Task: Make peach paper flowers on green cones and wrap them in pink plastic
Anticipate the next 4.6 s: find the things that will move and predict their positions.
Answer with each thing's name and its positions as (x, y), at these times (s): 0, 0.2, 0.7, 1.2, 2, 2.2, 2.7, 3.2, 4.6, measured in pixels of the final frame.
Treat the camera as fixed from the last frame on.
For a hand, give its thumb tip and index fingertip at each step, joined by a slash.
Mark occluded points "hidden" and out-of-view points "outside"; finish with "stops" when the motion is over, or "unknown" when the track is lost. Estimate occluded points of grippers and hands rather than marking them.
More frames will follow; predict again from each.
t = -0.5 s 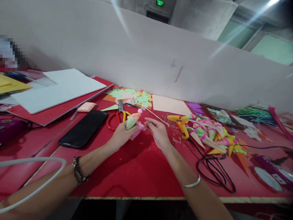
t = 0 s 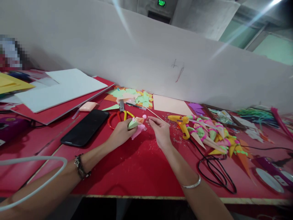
right hand: (150, 120)/(148, 117) (150, 120)/(148, 119) (143, 126)/(138, 125) (142, 126)/(140, 125) (148, 122)/(147, 120) (150, 121)/(150, 117) (143, 126)/(140, 125) (148, 123)/(146, 123) (149, 121)/(146, 119)

